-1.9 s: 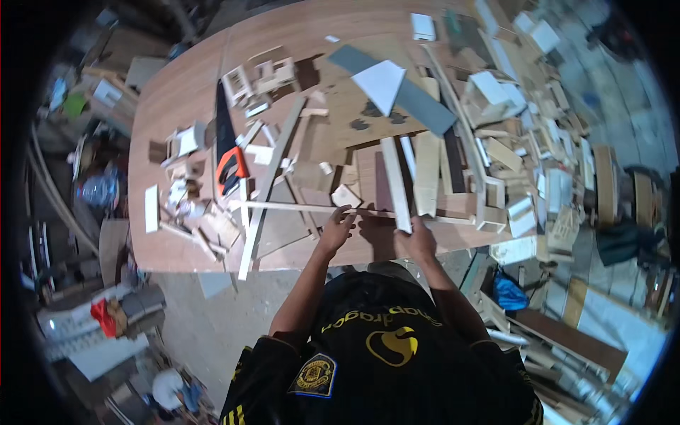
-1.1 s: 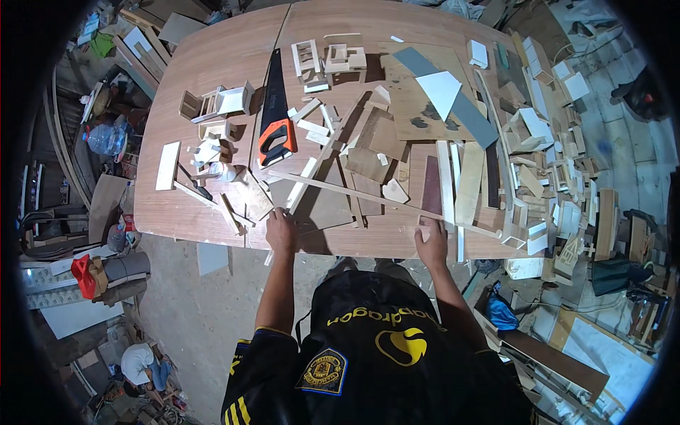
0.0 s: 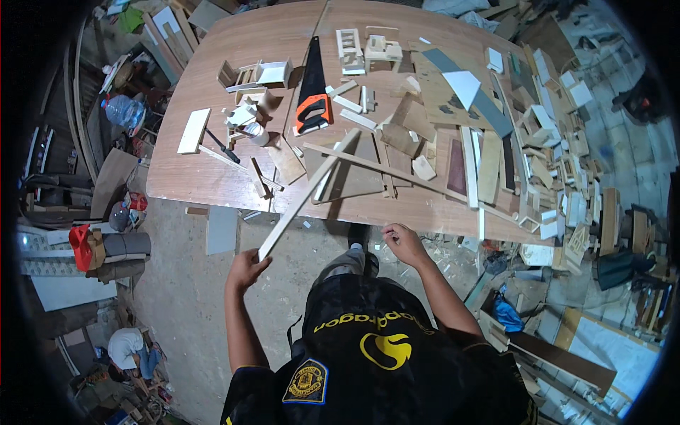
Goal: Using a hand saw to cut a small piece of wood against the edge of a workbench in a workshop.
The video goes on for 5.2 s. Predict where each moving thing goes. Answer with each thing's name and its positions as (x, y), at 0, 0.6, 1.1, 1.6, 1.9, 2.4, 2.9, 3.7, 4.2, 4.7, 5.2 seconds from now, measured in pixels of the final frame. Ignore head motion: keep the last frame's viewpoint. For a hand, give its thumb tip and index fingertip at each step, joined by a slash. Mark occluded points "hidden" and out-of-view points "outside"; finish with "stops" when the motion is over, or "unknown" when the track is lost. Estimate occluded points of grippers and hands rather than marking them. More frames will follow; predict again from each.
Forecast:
long pale wooden strip: (308, 189) (257, 226) (261, 220) (231, 226) (199, 215) (179, 187) (177, 174) (154, 183) (153, 193) (150, 169) (176, 140)
hand saw with orange handle: (312, 90) (312, 90) (312, 90) (312, 90) (312, 90) (312, 90) (317, 84) (267, 69) (124, 186) (109, 215) (96, 197)
short pale wooden batten: (326, 175) (326, 175) (326, 175) (351, 179) (346, 172) hidden hidden hidden hidden (309, 167) (309, 167)
left hand: (272, 258)/(260, 265) (229, 315)/(224, 319) (234, 313)/(232, 312) (201, 310)/(201, 305) (187, 307)/(188, 304) (169, 270)/(171, 271) (159, 249)/(157, 247) (142, 251)/(143, 250) (131, 255)/(132, 251) (132, 232)/(135, 233) (139, 198)/(140, 197)
right hand: (386, 236)/(385, 231) (368, 261)/(368, 257) (319, 226)/(337, 218) (337, 200)/(345, 212) (334, 186)/(335, 197) (322, 155)/(329, 146) (335, 131)/(337, 124) (278, 90)/(296, 88) (138, 223)/(143, 223) (137, 245)/(138, 247) (123, 238)/(120, 242)

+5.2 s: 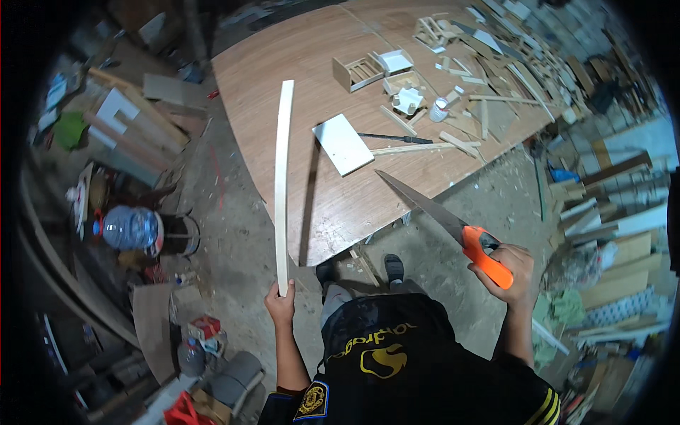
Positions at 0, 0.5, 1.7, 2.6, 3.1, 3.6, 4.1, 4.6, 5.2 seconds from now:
long pale wooden strip: (280, 186) (311, 184) (349, 229) (342, 208) (344, 207) (338, 208) (331, 194) stops
hand saw with orange handle: (452, 223) (344, 191) (372, 390) (370, 348) (393, 317) (376, 241) (373, 226) (361, 213) (347, 203)
left hand: (289, 282)/(285, 282) (270, 262)/(267, 255) (302, 216)/(309, 204) (304, 172)/(316, 166) (323, 207)/(340, 196) (325, 207)/(338, 202) (353, 196)/(362, 190) (361, 188)/(365, 222) (358, 192)/(365, 205)
right hand: (471, 266)/(490, 262) (375, 235)/(392, 234) (375, 410)/(364, 409) (349, 403)/(341, 394) (350, 381)/(343, 372) (347, 317)/(341, 311) (342, 295)/(335, 297) (329, 286)/(330, 292) (298, 281)/(318, 288)

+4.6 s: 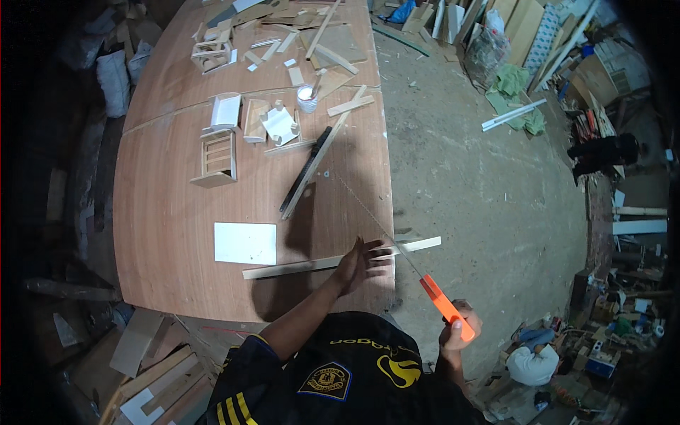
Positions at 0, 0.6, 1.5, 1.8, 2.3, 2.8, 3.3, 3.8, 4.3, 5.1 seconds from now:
long pale wooden strip: (338, 261) (338, 261) (338, 261) (338, 261) (348, 254) (352, 256) stops
hand saw with orange handle: (414, 268) (394, 269) (421, 285) (449, 277) (442, 286) (441, 291) (420, 270) (428, 259) (437, 240) (436, 235)
white glue bottle: (307, 98) (307, 98) (307, 98) (307, 98) (307, 98) (307, 98) (307, 98) (307, 98) (302, 98) (289, 92)
left hand: (356, 234)/(385, 244) (372, 247)/(384, 245) (398, 279)/(412, 263) (380, 261)/(379, 252) (356, 260)/(355, 239) (354, 257)/(359, 244) (351, 226)/(352, 215) (339, 106)/(336, 97) (315, 105)/(287, 85) (289, 85)/(265, 76)
right hand: (459, 319)/(454, 314) (439, 339)/(447, 322) (478, 331)/(467, 335) (470, 334)/(463, 334) (456, 334)/(450, 333) (450, 334)/(447, 336) (439, 318)/(435, 324) (444, 316)/(442, 321) (456, 300)/(454, 304) (456, 296)/(452, 302)

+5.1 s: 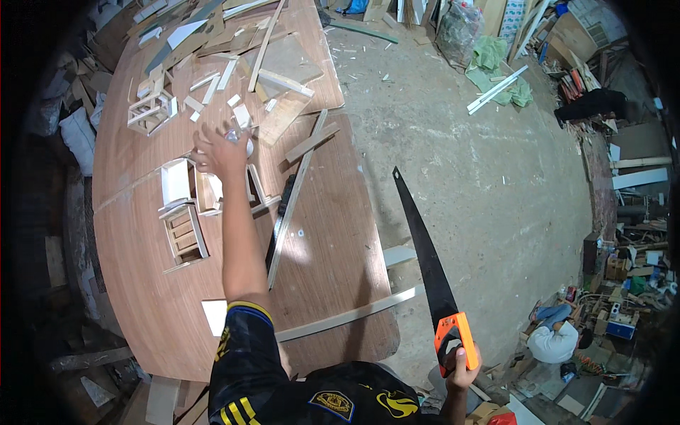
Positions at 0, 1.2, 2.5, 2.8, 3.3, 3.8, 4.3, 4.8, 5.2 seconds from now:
hand saw with orange handle: (436, 282) (441, 282) (449, 322) (450, 319) (439, 319) (433, 322) (484, 316) (510, 298) (544, 245)
small thin plywood piece: (282, 119) (298, 118) (316, 270) (341, 275) (321, 269) (310, 275) stops
left hand: (236, 131)/(205, 129) (295, 146)/(272, 129) (321, 285)/(291, 260) (336, 288)/(319, 257) (318, 280)/(299, 256) (381, 313)/(380, 302) (454, 322)/(469, 305) (517, 307)/(516, 296) (545, 287)/(542, 283)
right hand: (461, 348)/(458, 351) (462, 353)/(459, 356) (467, 370)/(463, 370) (470, 367)/(465, 367) (463, 366)/(460, 366) (465, 359)/(461, 358) (529, 329)/(518, 343) (532, 306)/(542, 289) (531, 291)/(530, 282)

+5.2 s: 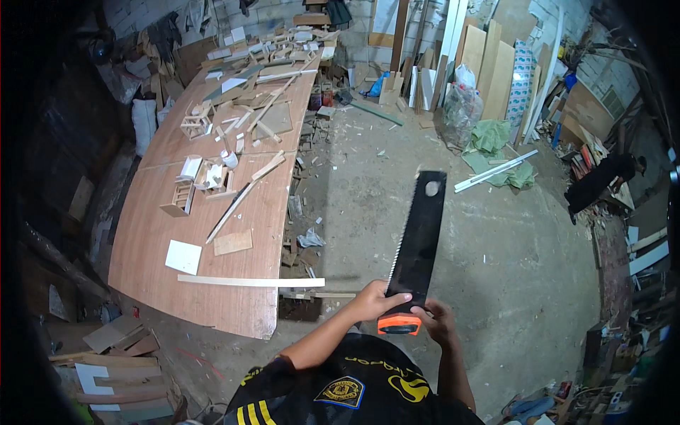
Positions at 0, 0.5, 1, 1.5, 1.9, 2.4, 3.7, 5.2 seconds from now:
hand saw with orange handle: (416, 255) (450, 235) (475, 210) (414, 174) (369, 118) (329, 96) (313, 60) (332, 58)
wide brown wood-grain board: hidden hidden hidden (260, 97) (260, 97) (260, 97) (251, 116) (279, 61)
left hand: (408, 298)/(411, 297) (436, 250)/(441, 245) (442, 221)/(441, 223) (420, 186)/(417, 182) (382, 119)/(383, 119) (324, 92)/(326, 92) (263, 125)/(250, 135) (283, 74)/(274, 78)
right hand: (410, 314)/(411, 305) (460, 279)/(458, 276) (499, 233)/(503, 235) (448, 178)/(449, 177) (403, 119)/(404, 119) (368, 88)/(363, 89) (346, 49)/(346, 52) (366, 50)/(368, 55)

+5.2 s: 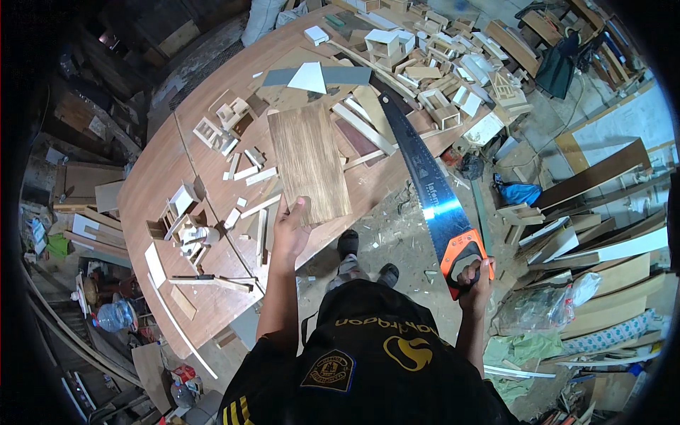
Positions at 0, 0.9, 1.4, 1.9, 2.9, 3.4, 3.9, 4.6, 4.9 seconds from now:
hand saw with orange handle: (438, 202) (410, 302) (322, 369) (347, 415) (190, 396) (177, 372) (188, 366) (188, 387) (189, 397)
wide brown wood-grain board: (309, 165) (278, 313) (269, 389) outside (175, 391) (172, 361) (182, 340) (175, 335) (182, 335)
left hand: (299, 200)/(295, 182) (276, 328)/(282, 319) (267, 389)/(267, 374) outside/(286, 418) (169, 386)/(172, 382) (163, 355)/(164, 350) (168, 324)/(170, 320) (177, 326)/(178, 315) (183, 336)/(185, 317)
right hand: (488, 259)/(482, 266) (442, 352)/(438, 355) (360, 408)/(360, 407) outside (203, 413)/(208, 415) (189, 391)/(193, 394) (197, 391)/(199, 394) (180, 399)/(181, 401) (178, 404)/(179, 406)

